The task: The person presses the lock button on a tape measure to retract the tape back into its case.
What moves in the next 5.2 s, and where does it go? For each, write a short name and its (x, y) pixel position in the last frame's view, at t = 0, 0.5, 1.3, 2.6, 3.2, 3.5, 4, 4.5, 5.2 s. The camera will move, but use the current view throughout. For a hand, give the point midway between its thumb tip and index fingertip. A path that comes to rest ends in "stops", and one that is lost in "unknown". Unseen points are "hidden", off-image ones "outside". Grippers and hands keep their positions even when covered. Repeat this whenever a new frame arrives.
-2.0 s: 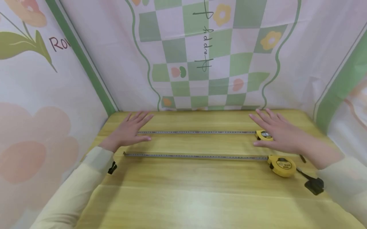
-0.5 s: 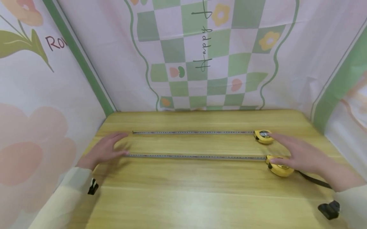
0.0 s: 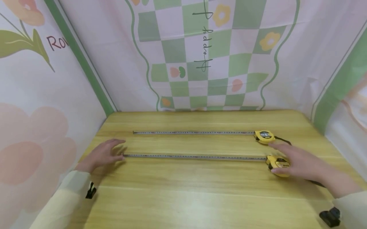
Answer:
yellow tape measure: (279, 165) (279, 164) (278, 165) (278, 163) (280, 157) (283, 153) (287, 147) (290, 144) (292, 141)
left hand: (133, 150) (132, 154) (132, 156) (133, 157) (134, 155) (134, 153) (134, 147) (134, 141) (134, 134)
right hand: (278, 157) (279, 162) (279, 166) (280, 163) (283, 157) (285, 152) (287, 147) (290, 145) (292, 144)

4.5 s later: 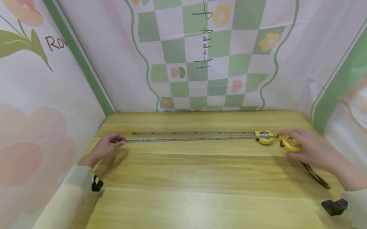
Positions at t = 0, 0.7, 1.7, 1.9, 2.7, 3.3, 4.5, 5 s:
left hand: (133, 141) (134, 135) (136, 133) (136, 134) (138, 134) (138, 134) (141, 133) (142, 132)
right hand: (290, 145) (293, 144) (292, 148) (297, 149) (294, 142) (295, 143) (293, 142) (292, 141)

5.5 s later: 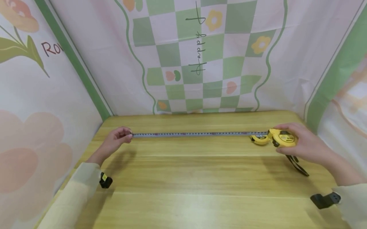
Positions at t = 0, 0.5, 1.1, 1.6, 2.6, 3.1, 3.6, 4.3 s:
yellow tape measure: (283, 138) (283, 138) (280, 138) (279, 138) (278, 138) (275, 139) stops
left hand: (140, 135) (141, 135) (144, 136) (146, 136) (149, 136) (152, 136) (154, 136) (156, 136)
right hand: (283, 140) (281, 139) (280, 140) (278, 139) (277, 140) (275, 140) stops

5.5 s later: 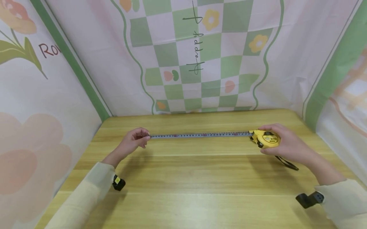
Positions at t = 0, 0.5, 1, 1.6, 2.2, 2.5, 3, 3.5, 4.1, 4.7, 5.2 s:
yellow tape measure: (267, 139) (266, 139) (265, 139) (263, 140) (262, 140) (261, 139) (261, 140) (260, 141) (257, 141) (254, 142) (252, 141)
left hand: (157, 137) (158, 137) (159, 137) (160, 137) (161, 137) (162, 137) (164, 138) (167, 139) stops
right hand: (267, 140) (266, 140) (265, 140) (263, 140) (261, 141) (261, 141) (261, 141) (259, 142) (257, 142) (254, 143) (252, 142)

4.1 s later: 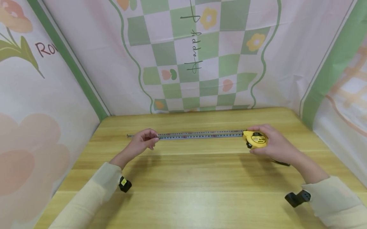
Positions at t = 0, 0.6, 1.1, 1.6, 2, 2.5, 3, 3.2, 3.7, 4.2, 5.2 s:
yellow tape measure: (256, 139) (253, 140) (251, 139) (250, 140) (248, 140) (247, 140) (246, 141) (245, 141) (245, 141) (243, 141) (241, 142)
left hand: (166, 139) (166, 139) (167, 139) (168, 139) (169, 139) (170, 140) (172, 139) (173, 139) (173, 139) (174, 140) (176, 139)
right hand: (256, 141) (252, 141) (251, 141) (250, 141) (249, 141) (247, 141) (246, 142) (246, 142) (245, 143) (244, 143) (242, 144)

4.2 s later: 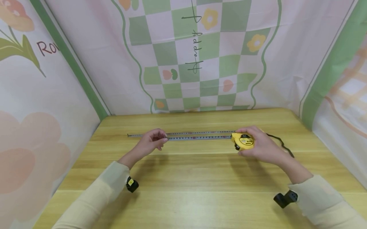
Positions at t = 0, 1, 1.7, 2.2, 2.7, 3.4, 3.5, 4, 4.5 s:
yellow tape measure: (243, 141) (241, 142) (239, 142) (238, 142) (236, 142) (235, 142) stops
left hand: (175, 139) (177, 139) (178, 139) (179, 139) (180, 139) (183, 140) stops
right hand: (244, 143) (243, 144) (240, 144) (239, 144) (238, 144) (237, 144) stops

